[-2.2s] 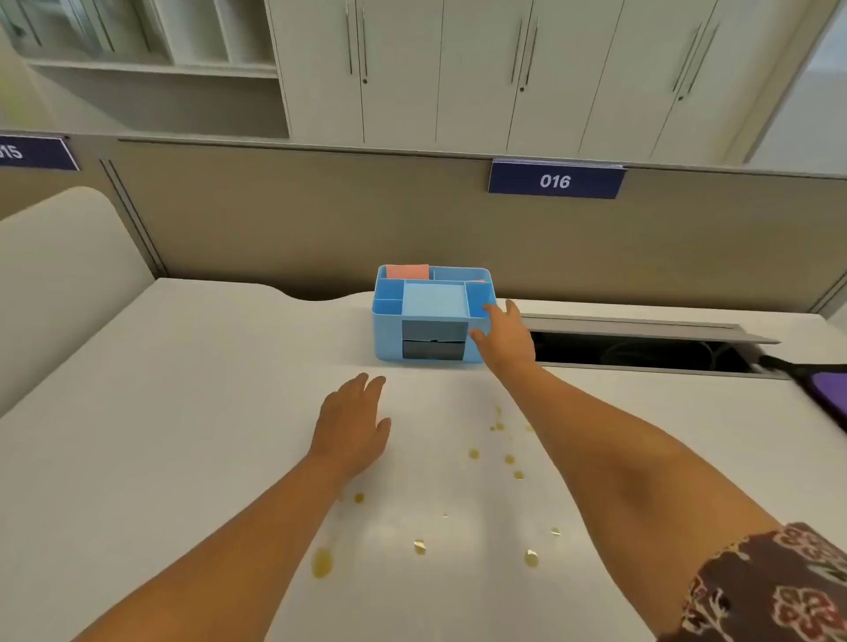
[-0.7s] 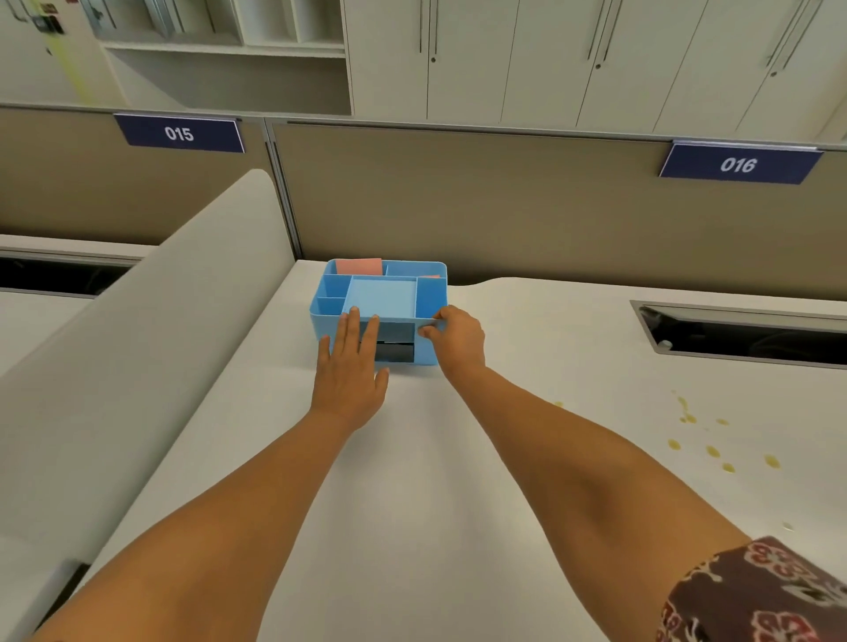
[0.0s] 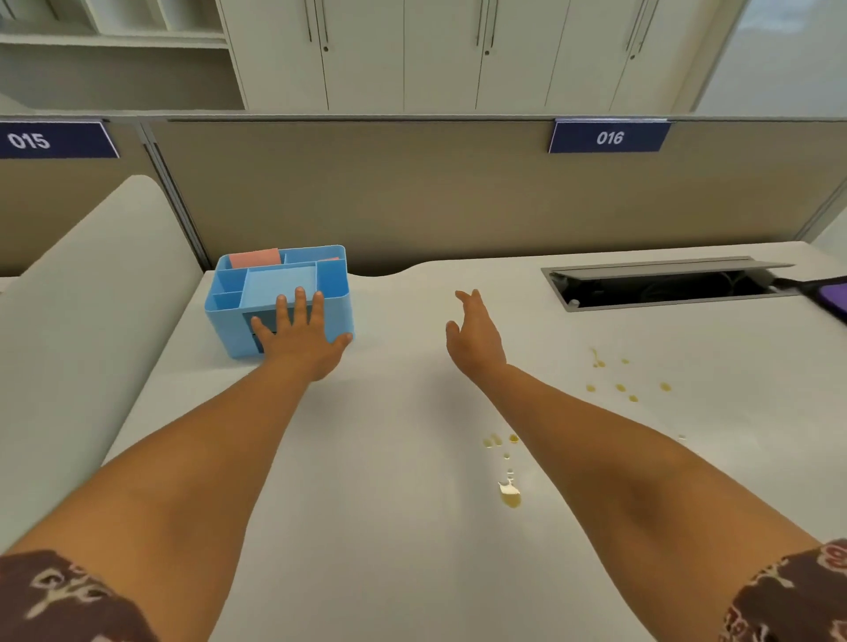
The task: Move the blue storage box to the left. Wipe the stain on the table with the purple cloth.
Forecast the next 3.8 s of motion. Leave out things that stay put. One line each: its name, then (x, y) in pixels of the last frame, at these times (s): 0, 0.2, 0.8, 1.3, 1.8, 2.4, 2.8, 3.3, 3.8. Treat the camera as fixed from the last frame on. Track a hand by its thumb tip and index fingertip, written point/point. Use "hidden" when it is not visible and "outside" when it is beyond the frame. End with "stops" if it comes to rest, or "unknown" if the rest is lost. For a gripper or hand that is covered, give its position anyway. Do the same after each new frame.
purple cloth with black trim: (834, 297) (834, 297) (834, 297) (834, 297) (834, 297) (834, 297) outside outside outside
left hand: (346, 331)/(314, 289) (354, 332)/(324, 290) (612, 458)/(584, 406) outside outside outside outside outside outside
right hand: (456, 322)/(459, 291) (470, 354)/(474, 322) (693, 469)/(696, 425) outside outside outside (843, 303)/outside (846, 307)/outside outside

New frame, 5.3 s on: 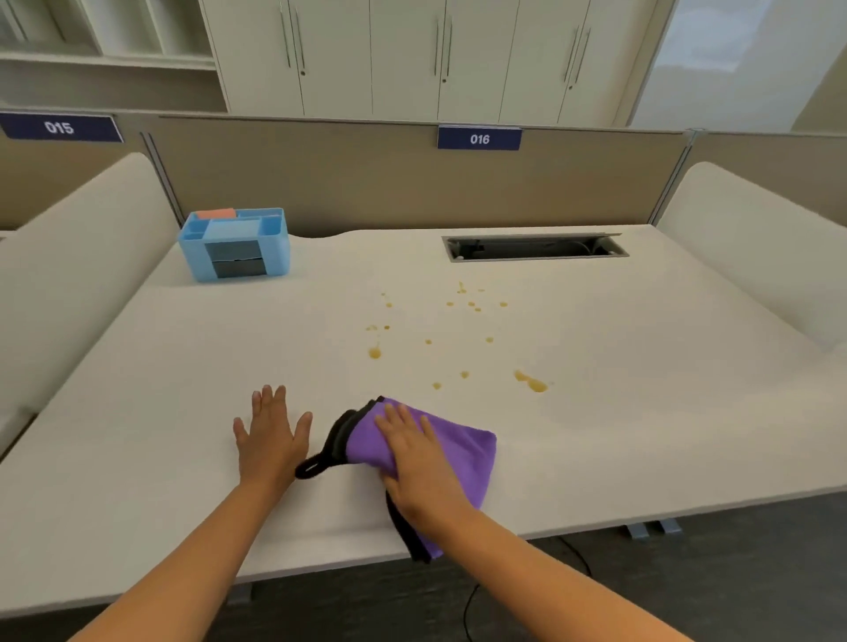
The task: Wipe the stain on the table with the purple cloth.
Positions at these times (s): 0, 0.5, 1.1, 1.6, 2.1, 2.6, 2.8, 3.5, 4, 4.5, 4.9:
purple cloth with black trim: (423, 463) (397, 480) (421, 436) (525, 412) (539, 358) (528, 313) (522, 301) (493, 350) (486, 412) (492, 344) (469, 291)
left hand: (303, 411)/(277, 386) (291, 390)/(273, 366) (310, 373)/(292, 348) (311, 362)/(294, 339) (322, 344)/(304, 324) (327, 331)/(307, 313) (328, 331)/(308, 313) (328, 338)/(311, 321) (331, 351)/(316, 331) (337, 334)/(324, 313) (341, 319)/(324, 305)
right hand: (384, 459)/(378, 403) (343, 448)/(391, 411) (374, 418)/(387, 380) (478, 386)/(521, 365) (496, 332)/(542, 325) (491, 292)/(530, 286) (481, 282)/(522, 274) (461, 336)/(476, 314) (448, 385)/(476, 360) (461, 318)/(497, 311) (438, 274)/(465, 263)

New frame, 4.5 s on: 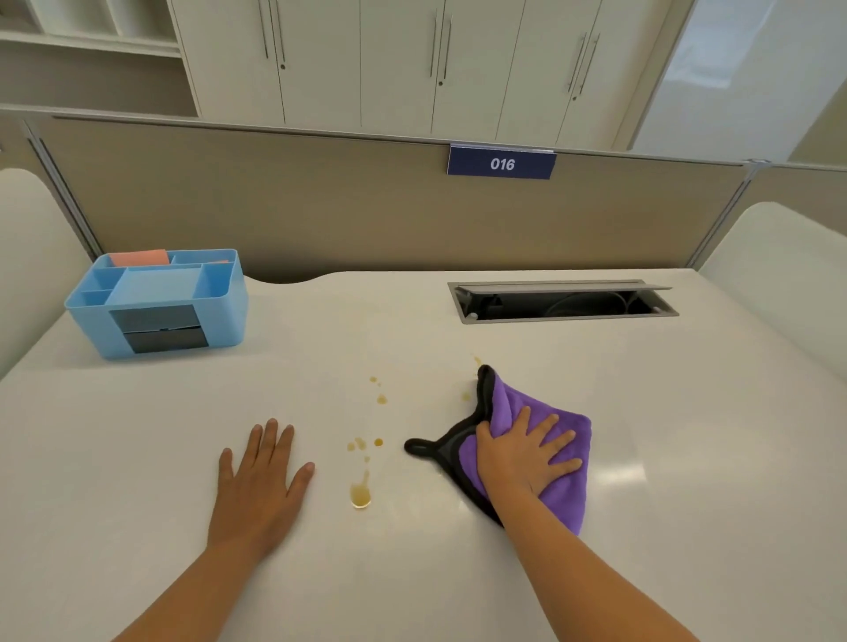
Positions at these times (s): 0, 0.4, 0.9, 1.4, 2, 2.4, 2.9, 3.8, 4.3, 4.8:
purple cloth with black trim: (523, 453) (484, 361) (415, 372) (559, 445) (535, 552) (456, 471) (364, 428) outside (400, 502) outside
left hand: (303, 460)/(285, 420) (310, 435)/(287, 404) (304, 438)/(279, 403) (288, 464)/(267, 429) (272, 555)/(251, 500) (278, 552)/(254, 493) (277, 527)/(238, 469) (165, 607)/(159, 549) (164, 604)/(147, 544) (175, 600)/(159, 543)
right hand: (483, 421)/(530, 408) (446, 343)/(480, 327) (378, 369)/(384, 337) (513, 428)/(530, 395) (478, 520)/(530, 489) (402, 446)/(455, 418) (302, 450)/(323, 393) outside (327, 502)/(376, 446) outside/(372, 610)

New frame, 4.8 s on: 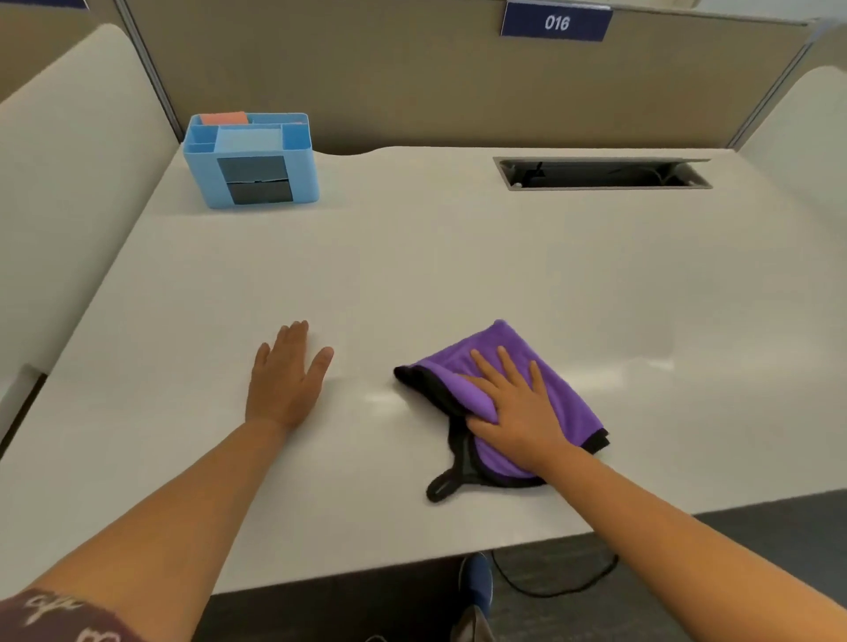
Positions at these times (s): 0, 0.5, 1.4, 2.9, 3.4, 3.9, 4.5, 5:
purple cloth with black trim: (507, 406) (446, 351) (731, 381) (561, 248) (424, 215) (390, 312) (522, 403) (625, 364)
left hand: (322, 347)/(300, 320) (323, 339)/(302, 315) (341, 340)/(308, 306) (369, 265)/(340, 239) (348, 232)/(317, 217) (320, 282)/(282, 266) (390, 373)/(358, 323) (473, 362)/(456, 313)
right hand: (464, 413)/(459, 361) (398, 345)/(420, 306) (687, 350)/(716, 345) (523, 231)/(559, 222) (385, 216)/(396, 190) (350, 337)/(338, 291) (482, 418)/(467, 363) (580, 339)/(607, 316)

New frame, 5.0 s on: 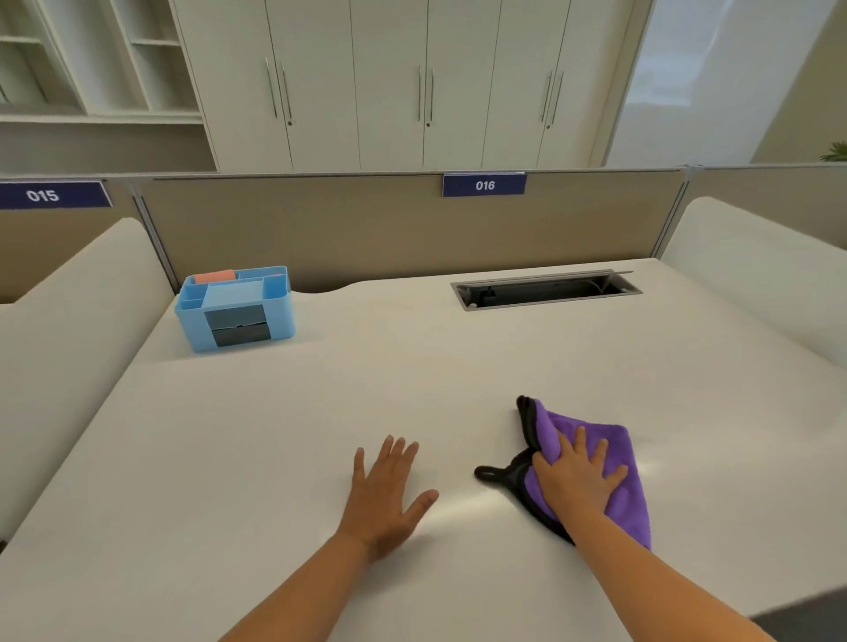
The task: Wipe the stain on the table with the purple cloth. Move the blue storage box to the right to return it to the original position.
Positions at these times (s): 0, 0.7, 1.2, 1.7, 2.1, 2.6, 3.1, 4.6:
blue storage box: (236, 308) (236, 308) (236, 308) (236, 308) (236, 308) (241, 307) (330, 292) (424, 280)
purple cloth with black trim: (582, 473) (586, 386) (571, 366) (540, 352) stops
left hand: (431, 487)/(414, 437) (486, 422)/(469, 390) (438, 396)/(425, 375) (324, 361)/(316, 337) (221, 329)/(188, 298) (201, 316)/(189, 315) (298, 299)/(288, 298) (407, 294)/(387, 264)
right hand: (536, 450)/(559, 424) (547, 371)/(565, 351) (520, 347)/(539, 335) (315, 351)/(320, 334) (281, 312)/(284, 291) (285, 301)/(291, 302) (376, 287)/(379, 291) (459, 286)/(463, 260)

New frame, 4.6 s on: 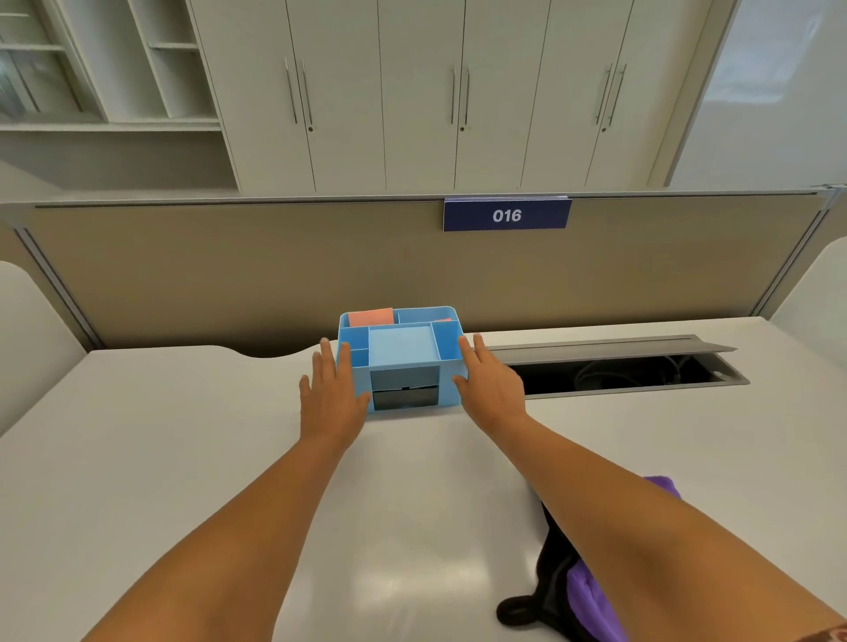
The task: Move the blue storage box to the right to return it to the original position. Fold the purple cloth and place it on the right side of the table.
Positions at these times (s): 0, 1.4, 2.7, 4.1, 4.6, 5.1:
left hand: (370, 387)/(342, 339) outside (580, 525)/(525, 535) (555, 497)/(538, 492) (546, 487)/(537, 482) (613, 538)/(563, 482)
right hand: (452, 373)/(462, 332) outside (742, 564)/(752, 597) (643, 472)/(615, 452) (640, 462)/(632, 457) (621, 517)/(630, 465)

